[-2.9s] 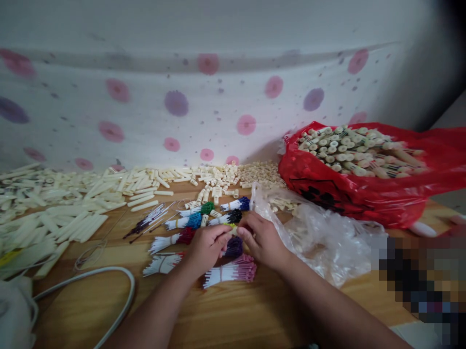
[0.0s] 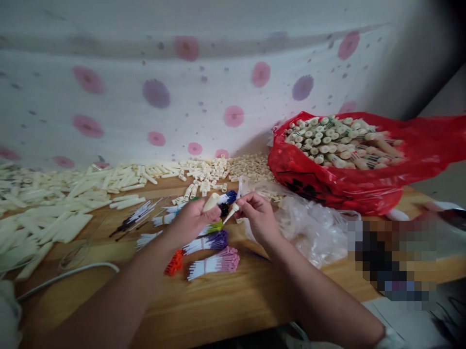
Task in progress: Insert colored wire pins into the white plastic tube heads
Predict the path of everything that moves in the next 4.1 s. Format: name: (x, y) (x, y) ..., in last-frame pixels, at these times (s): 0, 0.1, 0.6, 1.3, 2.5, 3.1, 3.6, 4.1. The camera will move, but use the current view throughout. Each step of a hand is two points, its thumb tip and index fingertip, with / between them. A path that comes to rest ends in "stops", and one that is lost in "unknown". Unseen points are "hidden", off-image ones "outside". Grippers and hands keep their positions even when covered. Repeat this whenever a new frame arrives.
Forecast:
white slotted tube head: (233, 209) (228, 217) (219, 214) (234, 209) (242, 247) (241, 246) (241, 246) (232, 247)
white plastic tube barrel: (210, 204) (210, 214) (211, 231) (205, 221) (227, 251) (225, 249) (226, 250) hidden
left hand: (222, 207)/(220, 211) (222, 223)/(224, 223) (219, 238)/(220, 244) (210, 222)/(214, 220) (234, 253)/(234, 250) stops
right hand: (238, 201)/(241, 206) (233, 208)/(235, 212) (226, 219)/(221, 218) (230, 214)/(227, 210) (235, 215)/(221, 200) (236, 213)/(221, 203) (232, 209)/(221, 204) (238, 249)/(232, 242)

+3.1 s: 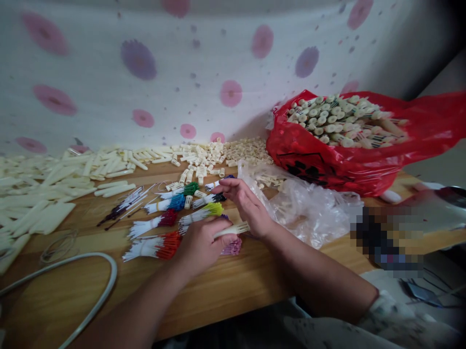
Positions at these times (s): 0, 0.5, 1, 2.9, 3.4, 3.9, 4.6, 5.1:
white slotted tube head: (242, 228) (243, 228) (234, 230) hidden (218, 220) (203, 211) hidden hidden
white plastic tube barrel: (226, 232) (227, 233) hidden (224, 237) (215, 224) (199, 214) hidden hidden
right hand: (240, 193)/(222, 183) (235, 189)/(221, 185) (241, 231)/(234, 225) (232, 231)/(238, 233) (222, 213)/(225, 214) (205, 206)/(208, 206) (225, 195)/(223, 198) (221, 205)/(218, 207)

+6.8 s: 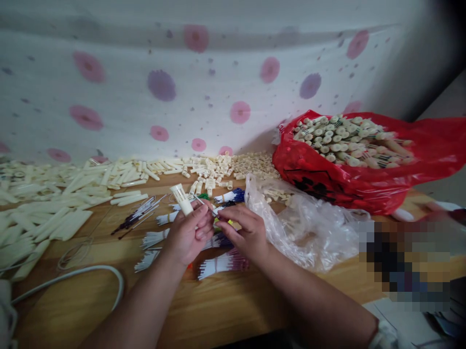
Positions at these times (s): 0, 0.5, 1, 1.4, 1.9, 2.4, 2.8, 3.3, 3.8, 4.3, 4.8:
white slotted tube head: (178, 193) (188, 202) (211, 229) (214, 231) (219, 225) (225, 222) (223, 217) (176, 192) (167, 196) (152, 207) (195, 208)
white plastic tube barrel: (187, 208) (196, 216) (202, 219) (207, 221) (212, 224) (213, 223) (212, 219) (173, 203) (160, 205) (174, 209) (185, 212)
yellow-tipped wire pin: (215, 210) (218, 202) (244, 226) (238, 229) (229, 222) (228, 222) hidden hidden hidden hidden hidden
left hand: (210, 206)/(209, 209) (214, 215)/(217, 215) (226, 225)/(225, 222) (224, 227)/(226, 225) (219, 234)/(226, 219) (220, 229)/(221, 217) (217, 222)/(216, 214) (189, 197)/(184, 203) (175, 200)/(174, 199) (172, 203)/(176, 202) (183, 214)/(192, 207)
right hand: (218, 225)/(215, 216) (245, 211)/(240, 207) (269, 239)/(262, 241) (250, 240)/(239, 246) (239, 230)/(228, 225) (238, 222)/(235, 225) (235, 215)/(231, 219) (251, 199)/(245, 200) (213, 208)/(212, 212) (200, 200)/(198, 199) (201, 198)/(200, 198)

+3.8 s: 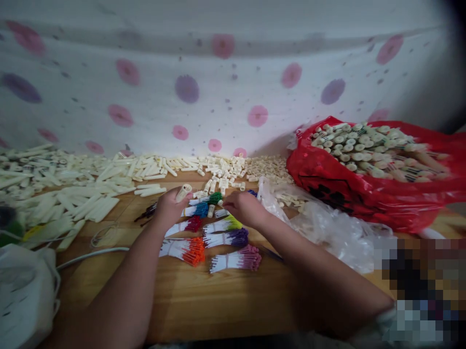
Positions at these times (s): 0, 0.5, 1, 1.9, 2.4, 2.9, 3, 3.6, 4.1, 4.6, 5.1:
white slotted tube head: (186, 190) (174, 199) (209, 204) (226, 220) (218, 220) (218, 229) (219, 229) (223, 225) (232, 222) (230, 219) (178, 190)
white plastic tube barrel: (179, 198) (191, 203) (200, 207) (217, 223) (212, 223) (214, 223) (214, 223) (216, 222) (222, 222) (220, 219) (173, 198)
green-tipped wire pin: hidden hidden hidden (235, 215) (233, 213) (259, 237) (255, 238) (241, 223) (234, 223) hidden hidden
left hand: (193, 194)/(192, 194) (191, 197)/(195, 196) (198, 208)/(206, 203) (233, 224)/(229, 227) (230, 219)/(228, 223) (233, 223)/(235, 214) (234, 224)/(236, 215) (229, 221)/(230, 212) (229, 231)/(230, 215) (227, 220)/(224, 212) (187, 193)/(185, 196)
right hand: (227, 206)/(225, 209) (214, 197)/(212, 196) (215, 196)/(214, 195) (241, 221)/(239, 219) (240, 213)/(238, 213) (271, 254)/(262, 257) (264, 252)/(256, 255) (251, 231)/(243, 227) (243, 225)/(240, 226) (240, 219)/(234, 221) (217, 202)/(213, 204)

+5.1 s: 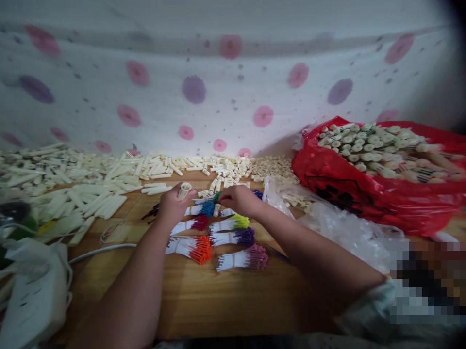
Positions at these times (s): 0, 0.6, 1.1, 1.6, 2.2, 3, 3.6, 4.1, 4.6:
white slotted tube head: (185, 188) (200, 197) (239, 224) (228, 218) (226, 224) (230, 226) (226, 225) (231, 229) (239, 222)
white plastic tube barrel: (181, 196) (191, 202) (229, 223) hidden hidden hidden hidden (226, 224) (230, 220)
blue-tipped wire pin: hidden hidden (246, 215) (246, 215) (273, 229) (257, 228) (260, 233) (251, 228) (241, 223)
left hand: (194, 192)/(192, 194) (196, 209)/(195, 204) (236, 221)/(239, 224) (243, 218)/(239, 225) (239, 214)/(237, 220) (241, 218)/(242, 216) (240, 219)/(239, 219) (240, 222)/(240, 222) (238, 222)/(236, 214)
right hand: (224, 201)/(220, 203) (211, 205)/(209, 201) (255, 222)/(251, 223) (253, 221)/(249, 218) (286, 238)/(287, 242) (263, 235)/(261, 234) (268, 244)/(267, 244) (256, 235)/(252, 233) (252, 224)/(249, 225)

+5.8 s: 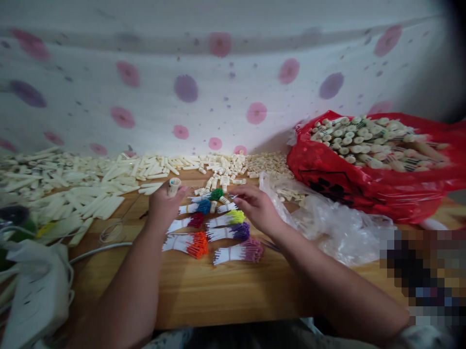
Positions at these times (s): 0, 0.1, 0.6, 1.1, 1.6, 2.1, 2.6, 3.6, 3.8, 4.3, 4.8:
white slotted tube head: (175, 184) (173, 185) (185, 207) (191, 200) (208, 212) (208, 218) (214, 222) (225, 215) (227, 213) (229, 208) (187, 194)
white plastic tube barrel: (172, 193) (169, 194) (177, 213) (183, 205) (203, 217) hidden hidden (217, 214) (218, 214) (219, 210) (184, 200)
blue-tipped wire pin: hidden hidden hidden hidden (206, 210) (205, 215) (211, 219) hidden hidden (227, 209) (184, 193)
red-tipped wire pin: hidden hidden hidden (212, 220) (227, 209) (264, 224) (236, 225) (230, 215) (230, 214) (207, 204) (188, 195)
left hand: (189, 192)/(187, 193) (186, 193)/(183, 195) (182, 225)/(181, 222) (197, 214)/(196, 213) (222, 216)/(221, 219) (225, 210)/(222, 211) (228, 213)/(224, 214) (226, 220)/(226, 210) (225, 216)/(224, 209) (225, 211)/(222, 208) (201, 196)/(193, 203)
right hand: (231, 202)/(225, 200) (220, 207)/(215, 209) (191, 222)/(193, 218) (228, 216)/(226, 218) (233, 217)/(232, 206) (266, 233)/(258, 223) (246, 236)/(235, 233) (238, 216)/(233, 218) (238, 213)/(232, 214) (235, 207)/(232, 210) (224, 215)/(219, 217)

